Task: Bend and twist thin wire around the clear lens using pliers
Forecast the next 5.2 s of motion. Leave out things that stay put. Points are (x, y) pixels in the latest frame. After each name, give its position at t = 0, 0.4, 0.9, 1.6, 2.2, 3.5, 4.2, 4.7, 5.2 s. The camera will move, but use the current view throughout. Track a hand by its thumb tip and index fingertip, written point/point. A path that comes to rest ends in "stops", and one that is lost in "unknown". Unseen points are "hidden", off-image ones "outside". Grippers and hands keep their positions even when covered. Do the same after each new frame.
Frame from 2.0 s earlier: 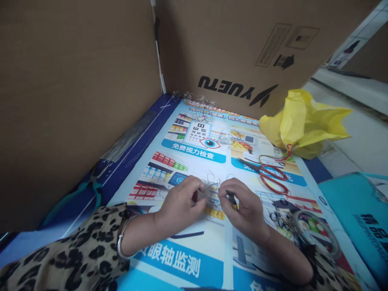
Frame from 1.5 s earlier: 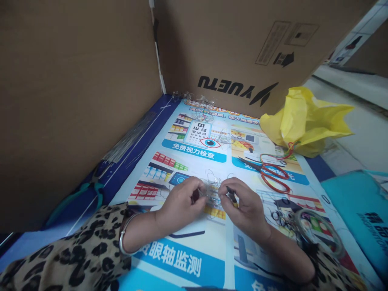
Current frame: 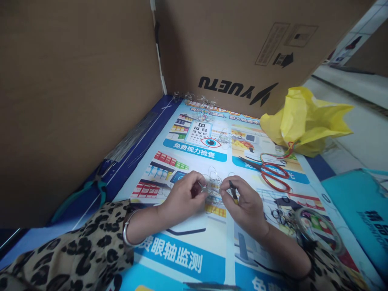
small black needle-nose pliers with yellow handles: (233, 192) (235, 193) (240, 195) (244, 192) (241, 192) (236, 198) (238, 209) (225, 225) (242, 202)
thin looped wire piece with clear lens: (213, 188) (214, 188) (216, 188) (218, 191) (218, 192) (216, 192) (217, 192) (219, 194) (218, 198)
left hand: (204, 193)/(204, 186) (204, 193)/(205, 187) (203, 192)/(205, 188) (208, 194)/(205, 189) (208, 194)/(206, 189) (209, 196)/(209, 188) (208, 196)/(210, 187) (214, 194)/(211, 191) (210, 192)/(208, 191)
right hand: (224, 190)/(223, 192) (226, 193)/(224, 192) (228, 194)/(229, 191) (232, 191)/(233, 191) (230, 193)/(230, 190) (228, 195)/(224, 196) (231, 201)/(226, 202) (227, 209)/(217, 211) (231, 201)/(230, 194)

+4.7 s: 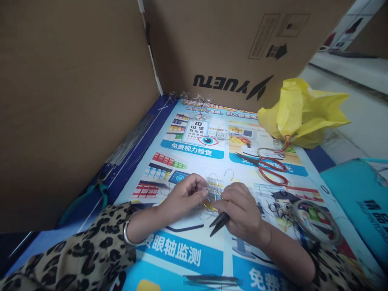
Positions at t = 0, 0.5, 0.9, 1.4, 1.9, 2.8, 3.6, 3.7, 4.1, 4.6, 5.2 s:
small black needle-nose pliers with yellow handles: (221, 221) (236, 198) (239, 189) (241, 187) (240, 188) (239, 190) (237, 191) (238, 191) (237, 191) (237, 191) (235, 194)
right hand: (223, 205)/(213, 208) (227, 197)/(224, 191) (228, 192)/(227, 189) (228, 191)/(226, 187) (229, 191)/(226, 188) (228, 192)/(225, 190) (227, 192)/(224, 191) stops

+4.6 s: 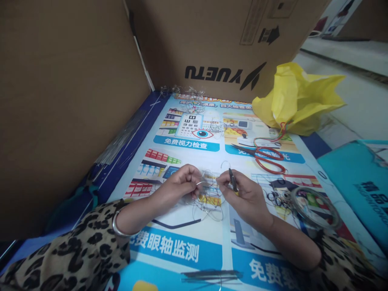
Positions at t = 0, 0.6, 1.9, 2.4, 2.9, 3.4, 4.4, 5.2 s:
small black needle-nose pliers with yellow handles: (233, 182) (231, 185) (235, 183) (237, 180) (240, 177) (241, 173) (238, 176) (235, 179)
left hand: (199, 185)/(200, 179) (199, 186)/(200, 179) (199, 185)/(201, 180) (198, 185)/(200, 181) (193, 184)/(195, 178) (190, 180)/(190, 178) (192, 174)/(196, 171) (206, 172)/(205, 175)

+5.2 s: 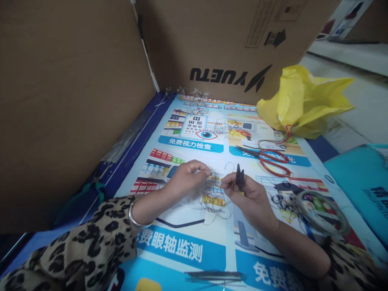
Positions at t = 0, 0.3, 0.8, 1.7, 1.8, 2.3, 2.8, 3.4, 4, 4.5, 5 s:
small black needle-nose pliers with yellow handles: (240, 180) (240, 179) (242, 177) (233, 177) (233, 177) (238, 175) (238, 173) (236, 171) (236, 170) (230, 162) (222, 161)
left hand: (210, 172)/(210, 175) (209, 173)/(210, 177) (209, 178)/(212, 180) (214, 181)/(216, 185) (214, 181)/(216, 183) (202, 189)/(213, 164) (197, 183)/(213, 169) (198, 179)/(210, 166) (201, 180)/(211, 167) (209, 175)/(211, 178) (203, 179)/(206, 176)
right hand: (226, 188)/(224, 183) (226, 187)/(223, 180) (227, 184)/(226, 178) (220, 184)/(218, 181) (221, 183)/(218, 182) (223, 184)/(222, 183) (222, 182)/(222, 182) (222, 178)/(223, 177) (223, 177)/(222, 177) (218, 172)/(217, 171) (213, 171)/(210, 168)

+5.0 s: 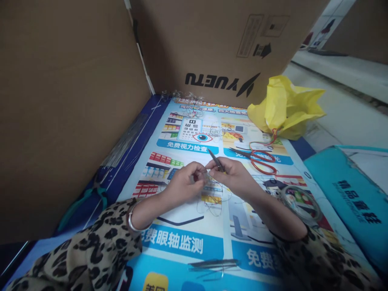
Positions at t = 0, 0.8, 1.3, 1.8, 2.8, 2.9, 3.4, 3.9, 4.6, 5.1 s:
small black needle-nose pliers with yellow handles: (218, 163) (251, 169) (248, 172) (236, 169) (227, 168) (227, 169) stops
thin looped wire piece with clear lens: (212, 187) (210, 181) (207, 179) (206, 180) (207, 177) (208, 177) (207, 179) (209, 185) (206, 183) (203, 187)
left hand: (202, 181)/(205, 177) (197, 171)/(196, 173) (196, 170)/(194, 173) (196, 171)/(195, 173) (196, 175)/(196, 174) (198, 175)/(197, 175) (199, 177)/(196, 177) (204, 180)/(199, 179) (194, 175)/(200, 174) (195, 179)/(201, 177)
right hand: (211, 172)/(208, 170) (246, 172)/(247, 169) (246, 175)/(252, 176) (240, 169)/(243, 172) (229, 170)/(230, 167) (229, 170)/(230, 167) (229, 170)/(229, 166) (230, 170)/(229, 168) stops

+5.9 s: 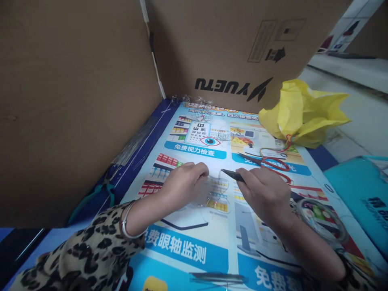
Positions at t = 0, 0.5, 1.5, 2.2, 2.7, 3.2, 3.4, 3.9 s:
small black needle-nose pliers with yellow handles: (235, 175) (231, 177) (231, 192) (227, 176) (226, 178) (227, 183) (225, 185) (223, 191)
thin looped wire piece with clear lens: (212, 189) (209, 191) (208, 198) (204, 192) (203, 194) (203, 200) (203, 203) (201, 205)
left hand: (204, 176)/(205, 178) (201, 181)/(203, 182) (199, 186)/(202, 186) (202, 179)/(203, 179) (202, 178)/(203, 185) (208, 186)/(207, 196) (209, 192)/(207, 202) (206, 194)/(203, 205)
right hand: (239, 177)/(238, 173) (238, 179)/(240, 181) (231, 196)/(239, 197) (228, 180)/(235, 181) (225, 181)/(230, 180) (222, 187)/(221, 180) (220, 190)/(216, 183) (220, 193)/(217, 185)

